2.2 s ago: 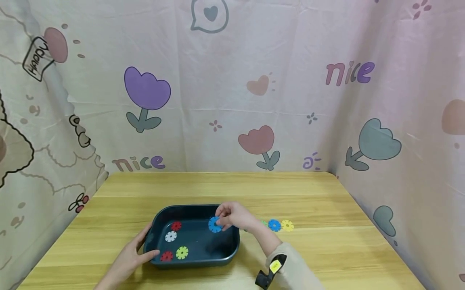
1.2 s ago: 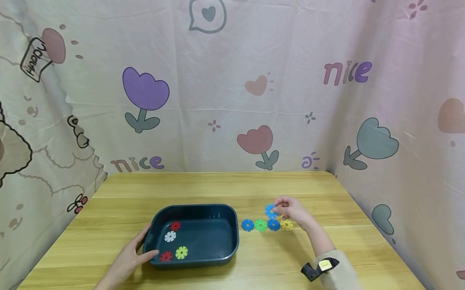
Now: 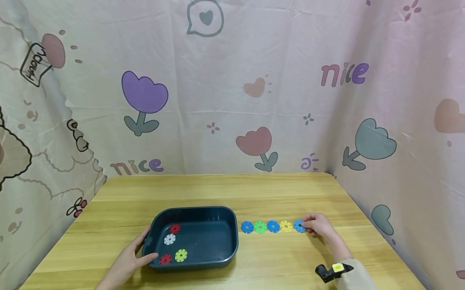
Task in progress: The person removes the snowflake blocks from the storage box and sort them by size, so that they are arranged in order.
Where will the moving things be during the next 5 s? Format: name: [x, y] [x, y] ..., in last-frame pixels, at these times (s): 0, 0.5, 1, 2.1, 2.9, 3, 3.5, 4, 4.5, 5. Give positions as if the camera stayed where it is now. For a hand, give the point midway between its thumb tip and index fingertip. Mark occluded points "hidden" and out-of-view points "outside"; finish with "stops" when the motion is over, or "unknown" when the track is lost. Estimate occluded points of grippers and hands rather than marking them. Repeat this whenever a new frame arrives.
right hand: [299, 226] [299, 226] [297, 221] [230, 208] [183, 231] [179, 236] [174, 250] [175, 258] [174, 259] [177, 254]

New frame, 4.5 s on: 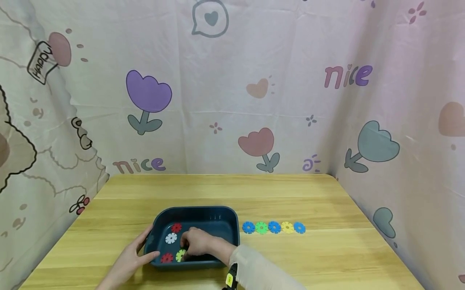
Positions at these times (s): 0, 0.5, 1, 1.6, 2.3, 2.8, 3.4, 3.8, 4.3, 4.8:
small yellow snowflake block: [181, 255] [184, 251] [194, 237] [227, 210] [278, 209] [305, 219] [310, 226] stops
right hand: [176, 257] [179, 253] [189, 237] [224, 210] [277, 209] [304, 219] [310, 228] [310, 228] [310, 225] [294, 210]

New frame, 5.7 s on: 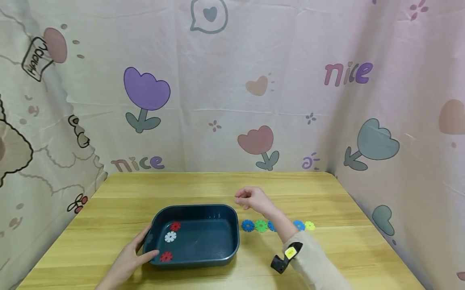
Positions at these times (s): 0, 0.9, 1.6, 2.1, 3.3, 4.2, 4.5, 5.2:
white snowflake block: [170, 237] [170, 237] [170, 237] [170, 237] [181, 233] [231, 214] [251, 215] [300, 217]
right hand: [230, 201] [172, 225] [163, 237] [161, 239] [175, 232] [227, 214] [248, 215] [298, 218]

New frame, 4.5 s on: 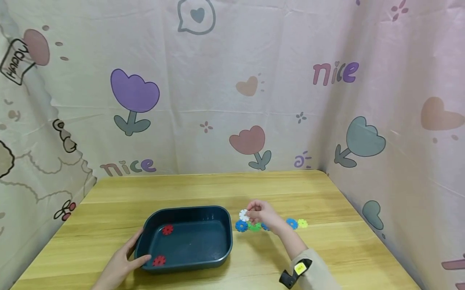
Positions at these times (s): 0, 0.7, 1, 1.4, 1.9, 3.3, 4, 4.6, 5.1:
white snowflake block: [244, 215] [292, 215] [307, 216] [314, 220] [313, 222] hidden [312, 223] stops
right hand: [241, 215] [290, 216] [306, 217] [314, 221] [313, 223] [281, 197] [205, 211] [162, 236] [151, 256]

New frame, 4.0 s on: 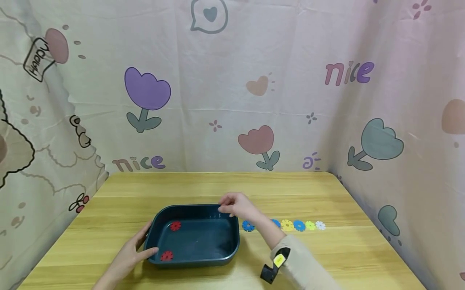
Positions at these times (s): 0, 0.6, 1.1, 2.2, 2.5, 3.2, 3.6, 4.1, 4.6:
red snowflake block: [167, 255] [167, 255] [167, 255] [170, 253] [181, 246] [206, 221] [234, 209] [284, 208] [320, 215]
right hand: [213, 209] [171, 231] [160, 250] [165, 254] [175, 246] [201, 221] [231, 209] [282, 209] [318, 217]

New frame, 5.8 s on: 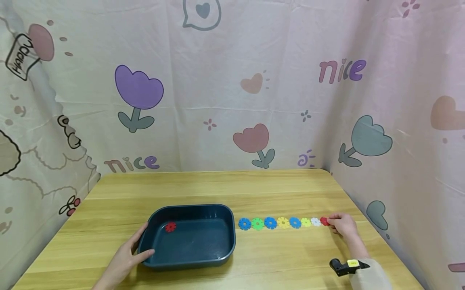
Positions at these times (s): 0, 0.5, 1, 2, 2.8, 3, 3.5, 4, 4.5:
red snowflake block: [171, 226] [171, 226] [171, 226] [171, 226] [171, 226] [171, 226] [171, 228] [171, 234] [171, 239]
right hand: [327, 224] [319, 215] [287, 200] [206, 204] [164, 222] [162, 225] [160, 229] [161, 237] [164, 242]

